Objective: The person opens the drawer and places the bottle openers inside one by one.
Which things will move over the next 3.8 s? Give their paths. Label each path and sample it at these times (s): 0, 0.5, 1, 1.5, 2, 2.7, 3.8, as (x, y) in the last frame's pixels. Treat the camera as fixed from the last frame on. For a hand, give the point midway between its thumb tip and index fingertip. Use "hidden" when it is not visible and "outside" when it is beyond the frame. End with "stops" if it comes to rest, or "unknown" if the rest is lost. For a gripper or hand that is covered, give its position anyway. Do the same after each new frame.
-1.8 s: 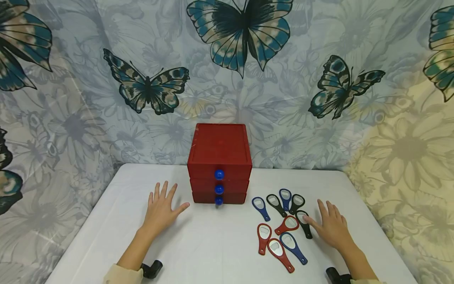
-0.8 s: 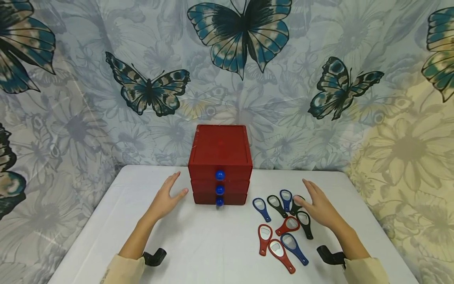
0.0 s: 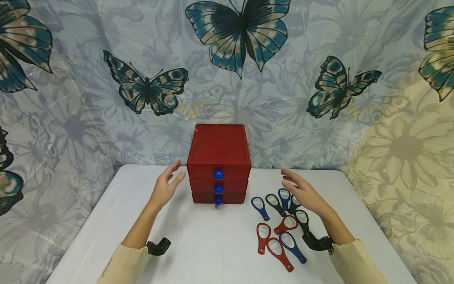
red drawer with blue knob: (219, 172) (219, 172) (219, 172) (219, 172) (219, 172) (219, 175) (220, 191)
left hand: (187, 166) (190, 160) (193, 156) (196, 156) stops
right hand: (288, 176) (272, 174) (255, 176) (232, 180) (223, 178) (223, 184) (223, 217)

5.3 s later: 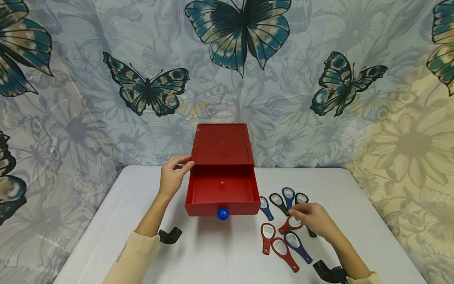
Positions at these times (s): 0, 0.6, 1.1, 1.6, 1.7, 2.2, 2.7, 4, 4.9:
black bottle opener: (311, 229) (308, 221) (309, 221) (310, 221) (310, 221) (311, 222) (311, 214) (278, 163) (228, 171)
right hand: (296, 213) (317, 226) (321, 227) (321, 228) (321, 228) (321, 228) (322, 219) (288, 168) (240, 177)

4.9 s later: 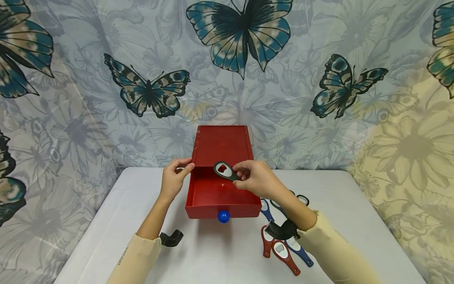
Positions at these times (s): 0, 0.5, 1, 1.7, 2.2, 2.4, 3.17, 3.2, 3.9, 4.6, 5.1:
black bottle opener: (228, 173) (211, 187) (208, 195) stops
black bottle opener: (302, 201) (302, 201) (302, 201) (302, 201) (302, 201) (302, 201) (302, 201) (302, 201) (300, 205) (306, 208) (307, 209)
right hand: (241, 179) (221, 190) (216, 197) (241, 180) (281, 173) (291, 177) (307, 194) (308, 195) (309, 206) (316, 213) (318, 218)

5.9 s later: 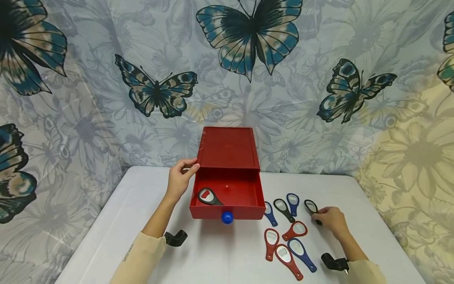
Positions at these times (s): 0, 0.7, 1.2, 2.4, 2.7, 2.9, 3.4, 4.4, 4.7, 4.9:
black bottle opener: (314, 211) (311, 198) (307, 178) (281, 156) (272, 155) (266, 156) (252, 158) (225, 183) (227, 190) (227, 192)
right hand: (323, 217) (320, 203) (316, 183) (291, 162) (282, 161) (276, 162) (263, 164) (235, 188) stops

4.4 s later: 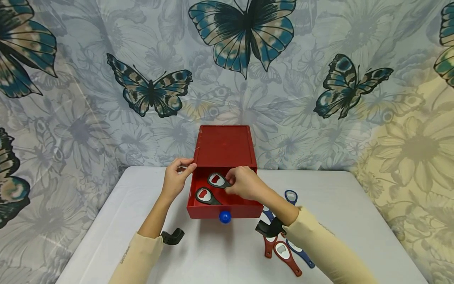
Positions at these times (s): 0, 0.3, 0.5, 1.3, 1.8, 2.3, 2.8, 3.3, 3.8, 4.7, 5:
black bottle opener: (222, 182) (224, 190) stops
blue bottle opener: (291, 199) (291, 199) (291, 199) (291, 199) (291, 199) (291, 199) (292, 199) (294, 200) (295, 201) (288, 190) (287, 177)
right hand: (232, 187) (232, 192) (231, 190) (275, 183) (294, 203) (301, 204) (299, 206) (307, 209) (308, 210) (298, 198) (299, 185)

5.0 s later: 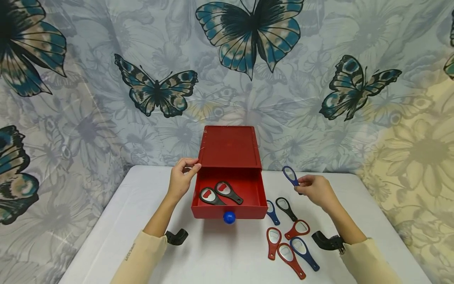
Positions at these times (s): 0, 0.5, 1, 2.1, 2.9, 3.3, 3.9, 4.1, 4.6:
blue bottle opener: (292, 178) (289, 159) (270, 157) (240, 179) (241, 187) stops
right hand: (304, 187) (300, 168) (283, 166) (253, 187) (252, 193) (248, 189) (250, 213) (245, 233) (231, 230)

